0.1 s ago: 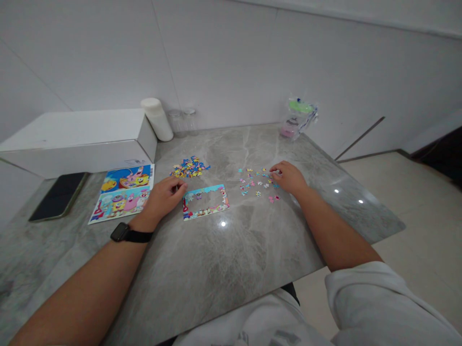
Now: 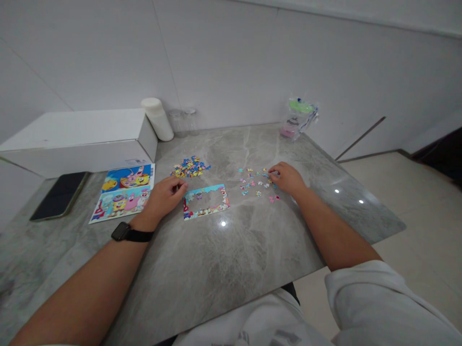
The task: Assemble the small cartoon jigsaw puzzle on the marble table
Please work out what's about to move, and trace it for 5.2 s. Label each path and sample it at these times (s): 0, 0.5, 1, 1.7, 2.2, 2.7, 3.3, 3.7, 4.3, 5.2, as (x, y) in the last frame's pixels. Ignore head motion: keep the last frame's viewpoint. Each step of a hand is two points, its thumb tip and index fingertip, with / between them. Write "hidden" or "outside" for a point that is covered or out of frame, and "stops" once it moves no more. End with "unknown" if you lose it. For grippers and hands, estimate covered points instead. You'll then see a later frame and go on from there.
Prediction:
small light blue puzzle piece: (273, 173) (267, 174) (263, 171) (219, 164) (195, 181) (192, 182) (193, 187) (192, 195) stops
right hand: (270, 175)/(268, 175) (268, 180)/(266, 178) (265, 173)/(266, 172) (223, 163)/(221, 164) (200, 181)/(194, 182) (196, 184)/(190, 181) (197, 187)/(195, 188) (197, 193)/(194, 194) (196, 195)/(193, 194) (197, 199)/(195, 196)

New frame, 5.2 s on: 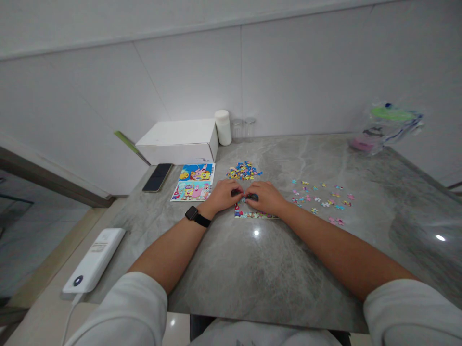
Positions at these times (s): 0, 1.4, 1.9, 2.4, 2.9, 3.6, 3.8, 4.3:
left hand: (242, 195)/(242, 195) (242, 195)/(242, 194) (238, 187)/(240, 183) (237, 214)/(237, 202) (239, 218)/(241, 204) (239, 213)/(239, 199) (233, 205)/(234, 197) (230, 201)/(231, 199)
right hand: (246, 201)/(245, 198) (253, 188)/(248, 189) (282, 171)/(276, 169) (277, 211)/(273, 203) (278, 214)/(273, 207) (284, 204)/(279, 199) (307, 185)/(302, 181) (322, 177)/(320, 173)

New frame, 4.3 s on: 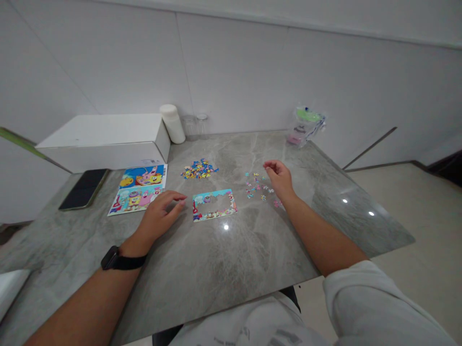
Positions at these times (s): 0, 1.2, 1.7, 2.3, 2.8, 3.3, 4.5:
right hand: (266, 168)/(265, 165) (257, 189)/(246, 192) (262, 185)/(251, 187) (268, 182)/(259, 186) (254, 192)/(247, 191) (258, 185)/(254, 185) (277, 175)/(272, 175)

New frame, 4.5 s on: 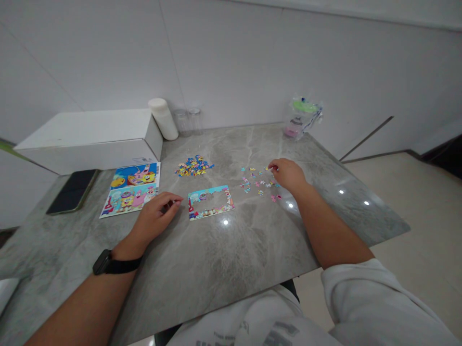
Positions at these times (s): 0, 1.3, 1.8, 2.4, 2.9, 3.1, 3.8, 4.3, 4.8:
small yellow puzzle piece: (268, 169) (253, 173) (254, 171) (215, 185) (204, 198) (203, 199) (204, 202) stops
left hand: (180, 204)/(182, 202) (181, 205)/(184, 203) (182, 204)/(185, 203) (185, 207)/(190, 206) (194, 213)/(199, 206) (196, 215)/(201, 207) (197, 216)/(203, 205) stops
right hand: (274, 170)/(269, 169) (256, 173)/(255, 172) (256, 173)/(251, 170) (215, 187)/(214, 187) (207, 200)/(203, 200) (206, 200)/(202, 198) (206, 201)/(202, 197) (205, 202)/(203, 200) (208, 205)/(208, 202)

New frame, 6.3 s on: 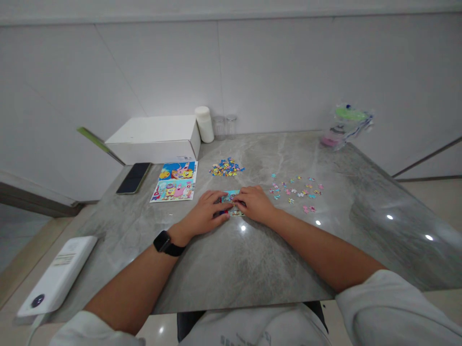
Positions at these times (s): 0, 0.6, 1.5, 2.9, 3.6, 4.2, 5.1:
small multicolored puzzle piece: hidden hidden hidden (297, 185) (242, 189) (240, 197) (238, 205)
left hand: (229, 216)/(235, 207) (221, 203)/(224, 199) (220, 203)/(222, 199) (219, 202)/(222, 198) (220, 203)/(224, 200) (220, 205)/(225, 202) (231, 232)/(240, 219)
right hand: (236, 204)/(233, 202) (238, 201)/(236, 197) (307, 162)/(305, 161) (296, 186)/(299, 184) (239, 191)/(242, 187) (238, 196)/(240, 194) (242, 206)/(238, 206)

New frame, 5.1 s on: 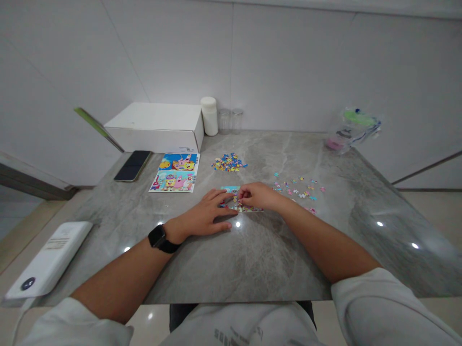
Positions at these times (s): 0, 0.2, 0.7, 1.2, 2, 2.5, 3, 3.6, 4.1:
left hand: (231, 228)/(240, 215) (231, 228)/(240, 215) (231, 228)/(240, 215) (227, 212)/(235, 205) (224, 205)/(230, 201) stops
right hand: (243, 202)/(239, 202) (242, 203)/(239, 202) (240, 204)/(239, 202) (243, 193)/(241, 192) (332, 176)/(330, 176) (322, 177)/(318, 175) (315, 183)/(311, 183) (299, 200)/(290, 198) (296, 203)/(297, 204)

